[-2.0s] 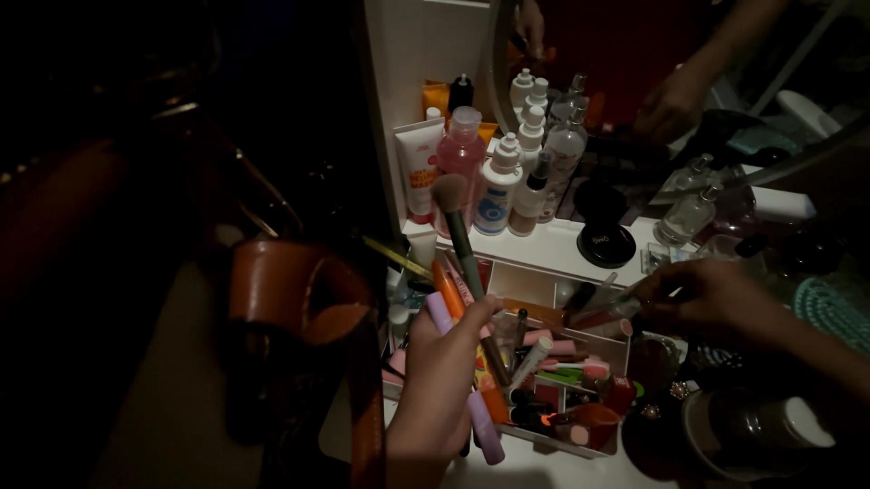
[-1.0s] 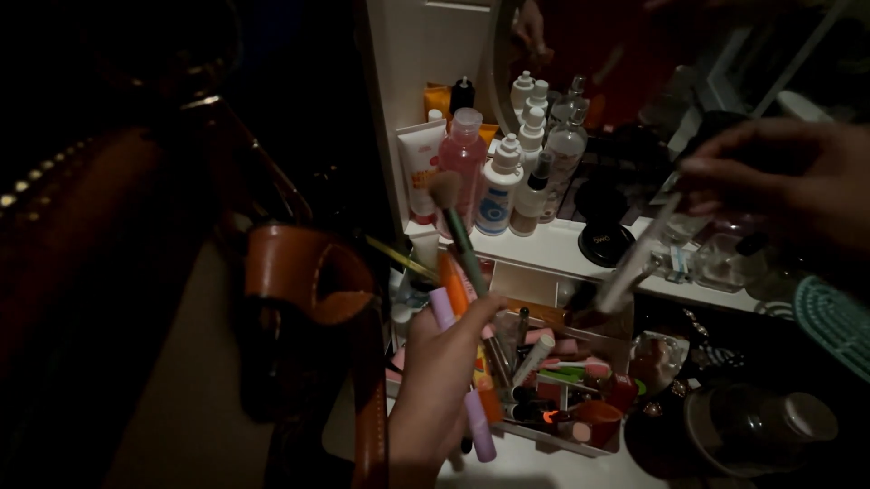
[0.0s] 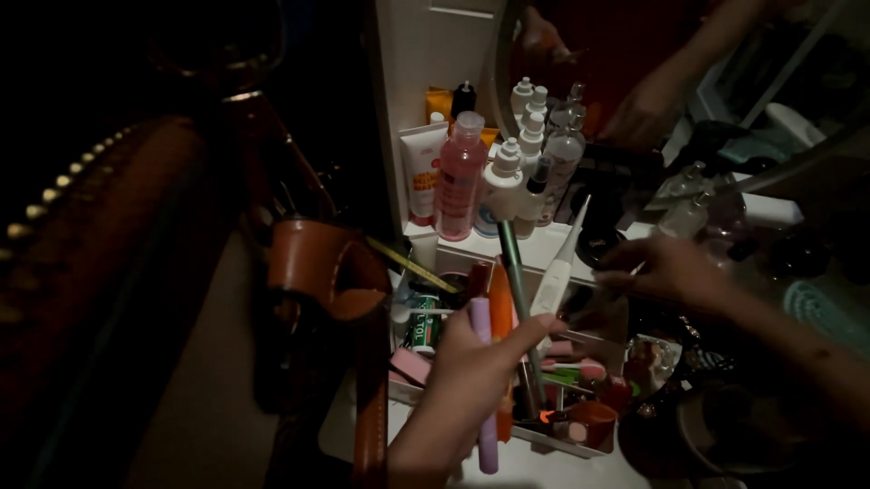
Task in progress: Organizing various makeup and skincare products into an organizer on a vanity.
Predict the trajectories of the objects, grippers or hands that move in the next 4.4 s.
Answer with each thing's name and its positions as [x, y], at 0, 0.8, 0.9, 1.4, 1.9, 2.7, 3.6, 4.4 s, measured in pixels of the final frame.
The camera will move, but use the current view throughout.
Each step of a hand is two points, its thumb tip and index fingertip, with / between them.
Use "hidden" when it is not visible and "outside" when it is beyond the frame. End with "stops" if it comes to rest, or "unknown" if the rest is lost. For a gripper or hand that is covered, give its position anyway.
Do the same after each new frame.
bunch of makeup brush and pens: [504, 340] [511, 354] [510, 358] [521, 364] [586, 366] [544, 380] [586, 400] [593, 407]
white digital thermometer: [557, 274] [572, 275] [566, 284] [555, 296] [643, 293] [580, 302] [646, 348] [656, 382]
clear plastic thermometer case: [614, 288] [676, 215] [692, 215] [731, 202] [658, 285] [599, 316] [662, 356] [727, 330]
orange mascara tube: [502, 350] [511, 366] [514, 380] [527, 389] [591, 378] [559, 398] [590, 433] [588, 429]
left hand: [552, 318]/[530, 320] [562, 316]/[553, 336] [558, 315]/[548, 332] [552, 307]/[566, 311] [646, 307]/[671, 306] [576, 310]/[590, 325] [641, 359]/[633, 365] [649, 381]/[647, 381]
right hand: [602, 278]/[607, 267] [760, 159]/[727, 180] [771, 158]/[741, 178] [811, 135]/[771, 141] [663, 169]/[634, 187] [599, 370]/[580, 386] [672, 339]/[628, 367] [671, 338]/[676, 347]

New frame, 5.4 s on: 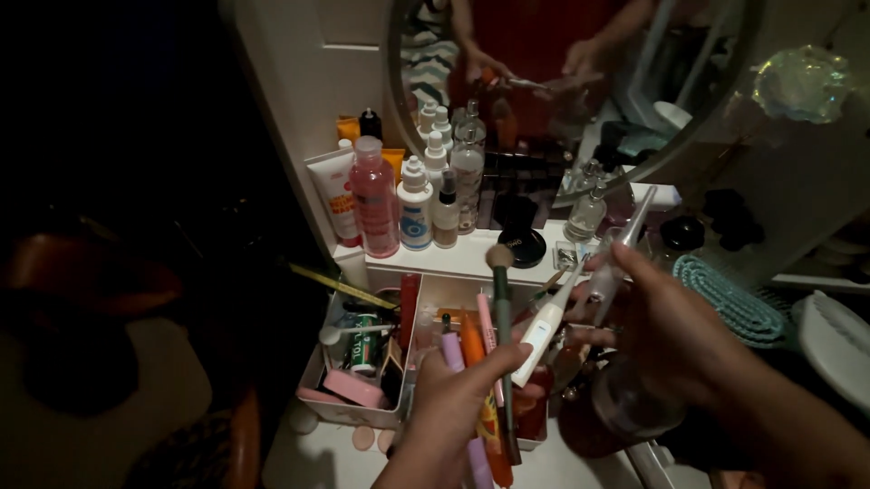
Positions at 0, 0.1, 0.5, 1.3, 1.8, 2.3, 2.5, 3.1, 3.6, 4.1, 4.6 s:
bunch of makeup brush and pens: [485, 380] [488, 384] [497, 402] [507, 439] [545, 417] [543, 417] [544, 418] [536, 411] [540, 395] [535, 381] [509, 374]
white digital thermometer: [544, 330] [547, 331] [551, 343] [568, 373] [590, 337] [576, 326] [576, 325] [574, 321] [582, 259] [597, 243] [619, 239]
clear plastic thermometer case: [618, 254] [623, 252] [634, 237] [635, 244] [602, 229] [579, 285] [582, 284] [577, 301] [587, 241] [590, 223] [619, 221]
orange mascara tube: [485, 401] [490, 404] [504, 429] [516, 468] [566, 444] [567, 435] [571, 445] [560, 431] [562, 421] [546, 413] [528, 400]
left hand: [521, 351]/[516, 344] [522, 352]/[519, 347] [531, 360]/[519, 352] [546, 393]/[530, 380] [578, 368]/[561, 364] [572, 359]/[550, 365] [572, 370]/[549, 361] [569, 371]/[545, 367] [575, 352]/[551, 359] [560, 346]/[538, 321] [540, 334]/[520, 319]
right hand: [621, 245]/[591, 272] [627, 241]/[595, 267] [622, 254]/[614, 261] [623, 261]/[617, 265] [609, 235]/[613, 250] [574, 316]/[572, 326] [580, 312]/[575, 324] [575, 340]/[581, 354] [577, 279]/[577, 288] [574, 255]/[552, 259] [610, 211]/[598, 220]

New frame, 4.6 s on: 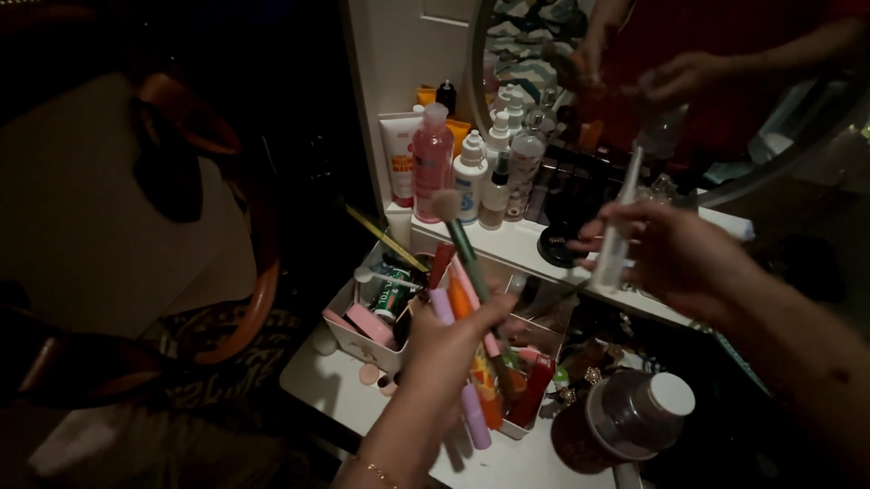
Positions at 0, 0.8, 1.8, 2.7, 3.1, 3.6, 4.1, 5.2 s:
bunch of makeup brush and pens: [470, 330] [437, 381] [398, 402] [388, 395] [385, 391] [366, 356] [400, 293] [420, 269]
white digital thermometer: [617, 235] [470, 314] [416, 326] [398, 327] [390, 333] [378, 310] [415, 247] [435, 235]
clear plastic thermometer case: [621, 217] [470, 291] [411, 304] [391, 304] [380, 311] [369, 289] [411, 228] [438, 216]
orange mascara tube: [480, 357] [445, 410] [411, 425] [398, 420] [398, 419] [390, 391] [411, 323] [430, 281]
green plastic hook clip: hidden hidden [483, 354] [483, 354] [483, 354] hidden hidden [485, 332]
slim pink cosmetic stick: hidden hidden [486, 347] [484, 347] [484, 343] [464, 314] [441, 284] [453, 283]
left hand: [506, 300]/[497, 287] [490, 363]/[474, 362] [442, 367]/[432, 391] [424, 361]/[416, 373] [421, 358]/[410, 366] [410, 339]/[402, 340] [444, 300]/[418, 289] [443, 286]/[419, 275]
right hand: [612, 204]/[602, 213] [609, 280]/[593, 275] [546, 368]/[516, 345] [515, 351]/[508, 343] [508, 354]/[514, 358] [470, 308]/[473, 318] [456, 294]/[459, 307] [509, 282]/[459, 270]

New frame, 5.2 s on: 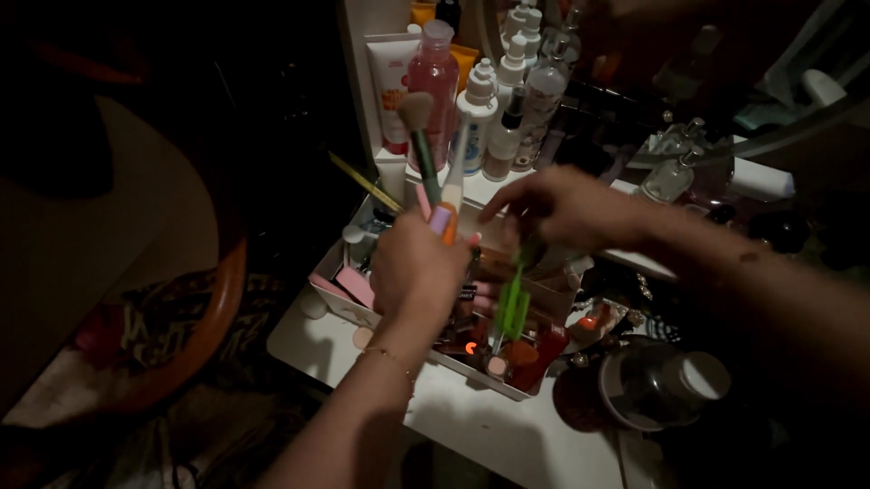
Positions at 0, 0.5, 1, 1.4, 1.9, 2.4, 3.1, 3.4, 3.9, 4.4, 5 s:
bunch of makeup brush and pens: [436, 224] [440, 214] [401, 213] [396, 214] [394, 214] [395, 215] [391, 215] [391, 223] [402, 253] [400, 259] [440, 249]
white digital thermometer: [454, 183] [465, 174] [414, 159] [411, 166] [406, 162] [409, 163] [400, 159] [399, 163] [400, 166] [393, 168] [428, 147]
clear plastic thermometer case: [458, 160] [466, 150] [409, 133] [405, 140] [402, 136] [403, 138] [391, 134] [391, 137] [386, 141] [381, 142] [419, 122]
orange mascara tube: [447, 238] [438, 268] [414, 257] [411, 257] [409, 258] [410, 258] [411, 260] [412, 269] [424, 276] [420, 276] [473, 266]
green plastic hook clip: [514, 299] [503, 238] [454, 203] [449, 202] [447, 200] [450, 203] [447, 195] [447, 202] [451, 203] [445, 211] [474, 208]
bunch of pink tubes and blue stick: [481, 293] hidden hidden hidden hidden hidden [497, 278] [525, 273] [564, 233] [537, 177] [506, 178]
left hand: [464, 244]/[434, 231] [499, 237]/[472, 221] [461, 215]/[438, 212] [454, 216]/[428, 217] [452, 215]/[433, 211] [454, 220]/[435, 213] [453, 214]/[439, 206] [454, 220]/[441, 217] [451, 210]/[443, 214] [438, 208]/[435, 205] [460, 187]/[469, 194]
right hand: [541, 240]/[482, 225] [510, 168]/[484, 148] [492, 327]/[485, 297] [488, 338]/[477, 262] [485, 325]/[461, 254] [480, 308]/[456, 278] [516, 292]/[475, 264] [552, 283]/[516, 254] [599, 248]/[566, 202] [571, 197]/[542, 145] [523, 213]/[520, 145]

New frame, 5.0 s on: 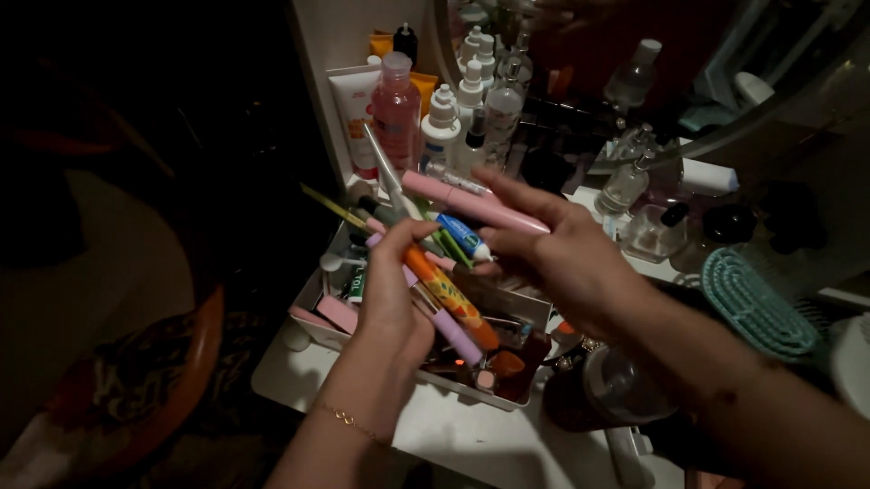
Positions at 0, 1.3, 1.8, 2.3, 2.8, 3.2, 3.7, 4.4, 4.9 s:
bunch of makeup brush and pens: [415, 281] [425, 268] [406, 259] [381, 255] [371, 255] [371, 260] [380, 266] [332, 262] [345, 267]
white digital thermometer: [393, 183] [375, 193] [355, 187] [315, 168] [310, 163] [327, 146] [363, 148] [285, 151] [300, 161]
clear plastic thermometer case: [382, 160] [365, 179] [344, 174] [305, 157] [301, 153] [321, 133] [356, 132] [277, 140] [292, 149]
orange mascara tube: [449, 295] [461, 299] [469, 316] [494, 367] stops
green plastic hook clip: [443, 239] [403, 218] [384, 209] [344, 192] [336, 190] [347, 181] [375, 190] [305, 188] [320, 199]
bunch of pink tubes and blue stick: [469, 212] [450, 247] [441, 250] [407, 234] [399, 234] [398, 242] [417, 259] [366, 248] [380, 254]
amber cosmetic tube: hidden hidden hidden [484, 262] [464, 244] [426, 145] [399, 167] [329, 162] [345, 171]
left hand: [428, 219]/[438, 225] [450, 213]/[448, 226] [443, 211]/[438, 217] [405, 189]/[413, 195] [396, 189]/[405, 201] [402, 199]/[410, 206] [434, 228]/[436, 231] [369, 205]/[382, 212] [386, 214]/[393, 220]
right hand: [491, 240]/[482, 174] [485, 303]/[464, 232] [477, 314]/[472, 222] [509, 258]/[495, 230] [477, 235]/[469, 216] [436, 104]/[441, 87] [389, 147]/[385, 139] [444, 298]/[427, 280] [453, 280]/[439, 266]

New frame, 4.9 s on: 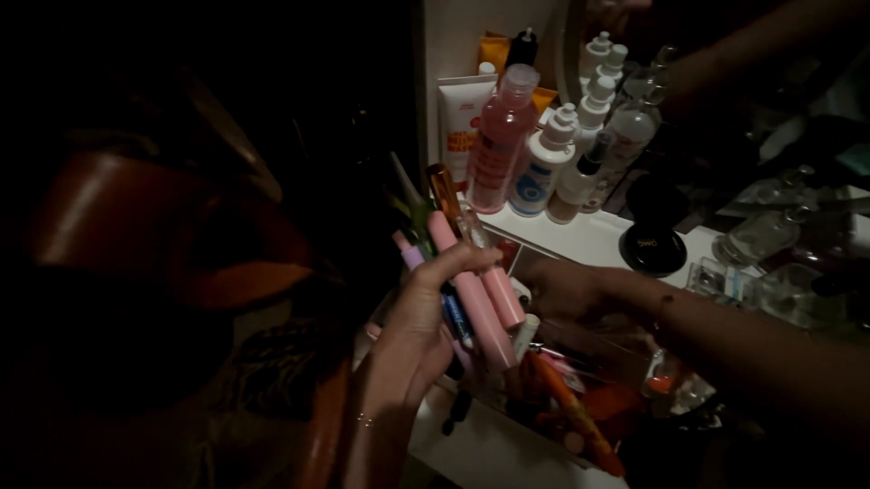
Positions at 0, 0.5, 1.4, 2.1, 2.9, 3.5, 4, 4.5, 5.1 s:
bunch of makeup brush and pens: [435, 299] [462, 307] [494, 323] [516, 334] [517, 340] [529, 354] [514, 350] [512, 349] [499, 342]
white digital thermometer: [406, 183] [411, 185] [436, 216] [457, 219] [445, 224] [448, 247] [431, 264] [426, 263] [414, 258]
clear plastic thermometer case: [401, 171] [404, 173] [426, 203] [448, 205] [435, 210] [435, 234] [419, 256] [413, 255] [401, 249]
green plastic hook clip: [420, 224] [435, 221] [462, 235] [483, 239] [477, 247] hidden hidden hidden hidden
bunch of pink tubes and blue stick: [473, 291] [499, 287] [528, 297] [554, 312] [554, 318] [554, 318] [531, 308] [526, 307] [514, 304]
amber cosmetic tube: [444, 194] [456, 188] [480, 206] [510, 216] [500, 215] [495, 225] [464, 230] [459, 229] [451, 225]
white and pink lip balm: [525, 337] [601, 246] [678, 281] [661, 256] [653, 266] [649, 287] [715, 263] [747, 276] [769, 263]
pearl hair clip: hidden [570, 253] [589, 308] [619, 346] hidden hidden [619, 317] [610, 313] [599, 309]
small clear plastic cap: hidden hidden [634, 254] [613, 265] [606, 279] hidden hidden hidden hidden
left hand: [489, 253]/[489, 254] [510, 246]/[513, 245] [537, 253]/[537, 258] [569, 261]/[569, 259] [568, 268]/[567, 264] [550, 249]/[563, 247] [520, 247]/[541, 251] [514, 245]/[536, 250] [509, 249]/[521, 243]
right hand: [528, 313]/[512, 294] [572, 246]/[566, 247] [648, 266]/[614, 243] [637, 267]/[641, 269] [621, 279]/[639, 287] [597, 309]/[608, 293] [751, 208]/[663, 197] [761, 206]/[658, 205] [793, 186]/[732, 200]

